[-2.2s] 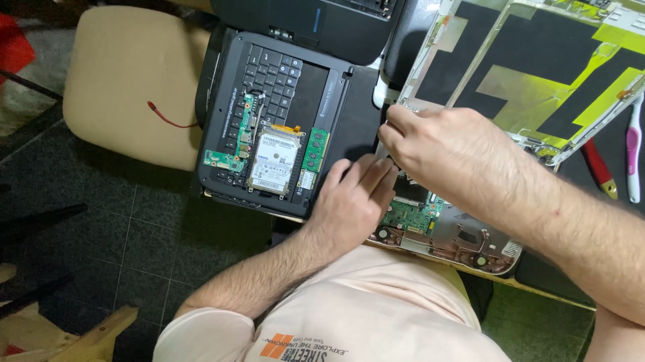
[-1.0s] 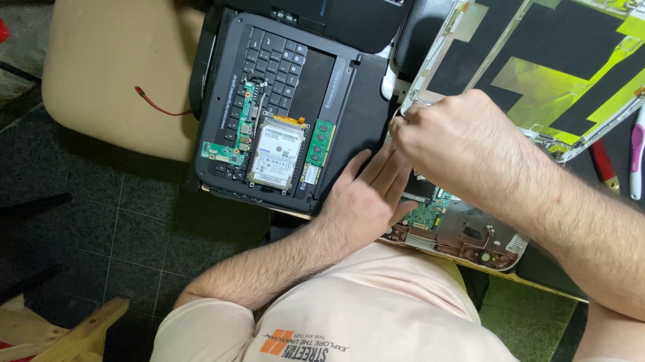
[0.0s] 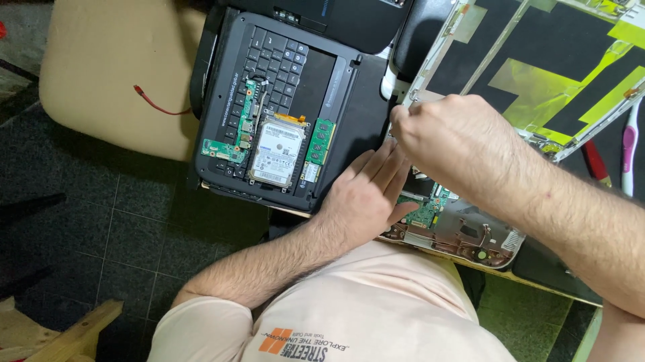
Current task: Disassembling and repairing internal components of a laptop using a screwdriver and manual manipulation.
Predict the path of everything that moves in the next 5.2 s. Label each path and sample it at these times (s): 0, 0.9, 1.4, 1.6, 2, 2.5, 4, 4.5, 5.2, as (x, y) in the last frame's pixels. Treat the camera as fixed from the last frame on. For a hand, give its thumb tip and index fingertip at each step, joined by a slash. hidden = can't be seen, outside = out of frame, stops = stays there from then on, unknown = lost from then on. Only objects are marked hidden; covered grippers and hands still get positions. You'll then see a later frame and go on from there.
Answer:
right hand: (423, 134)/(418, 128) (402, 132)/(413, 114) (408, 137)/(398, 126) (437, 139)/(416, 142) (445, 149)/(409, 137) (450, 153)/(409, 136) (421, 140)/(424, 128) (422, 140)/(416, 147) (445, 148)/(416, 137)

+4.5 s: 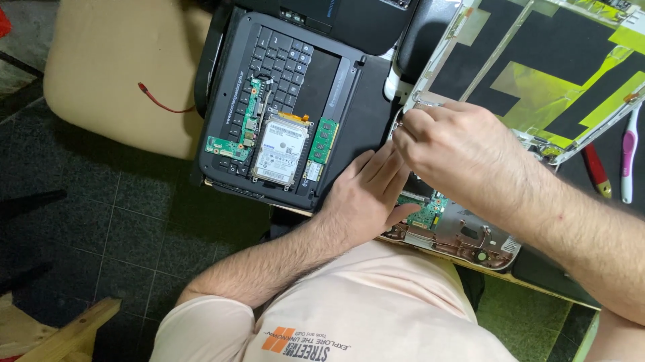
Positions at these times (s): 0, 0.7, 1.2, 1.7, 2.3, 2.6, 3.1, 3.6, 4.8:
left hand: (422, 205)/(409, 155) (422, 204)/(408, 155) (422, 207)/(408, 160) (423, 206)/(407, 159) (421, 207)/(405, 161) (423, 208)/(407, 160) (421, 206)/(407, 158) (419, 209)/(412, 161) (408, 215)/(397, 172)
right hand: (424, 141)/(418, 148) (447, 149)/(418, 138) (429, 141)/(424, 137) (428, 149)/(422, 155) (425, 150)/(418, 152) (419, 143)/(420, 146) (419, 146)/(412, 148) (435, 134)/(454, 135) (413, 176)/(419, 190)

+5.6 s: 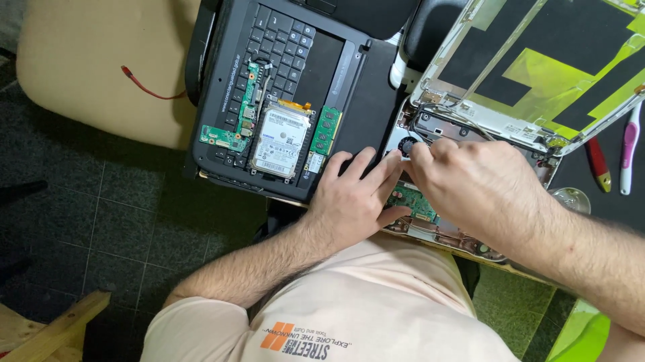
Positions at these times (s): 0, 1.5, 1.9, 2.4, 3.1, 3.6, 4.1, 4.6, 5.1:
small screwdriver: hidden hidden hidden (425, 130) (417, 123) (418, 121) (420, 116) (415, 121) hidden
left hand: (413, 209)/(400, 162) (413, 210)/(405, 162) (413, 209)/(402, 162) (419, 205)/(405, 146) (424, 198)/(408, 135) (424, 199)/(405, 139) (424, 196)/(403, 142) (425, 195)/(405, 138) (423, 195)/(402, 136)
right hand: (425, 167)/(439, 169) (416, 171)/(420, 177) (462, 183)/(427, 168) (444, 139)/(438, 126) (444, 131)/(444, 144) (450, 133)/(445, 144) (445, 125)/(446, 138) (440, 125)/(438, 138) (427, 127)/(429, 130)

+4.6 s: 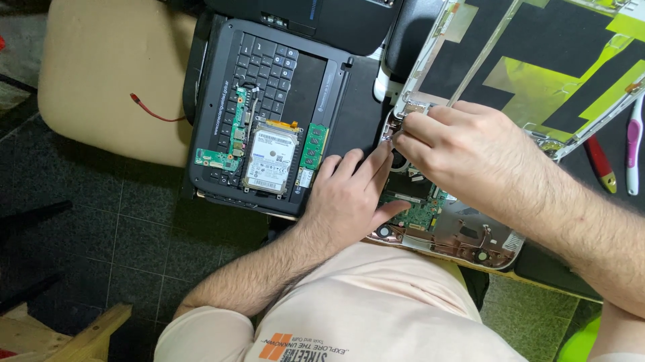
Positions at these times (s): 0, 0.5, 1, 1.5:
right hand: (422, 136)/(420, 149) (411, 138)/(413, 141) (408, 145)/(409, 147) (418, 145)/(403, 139)

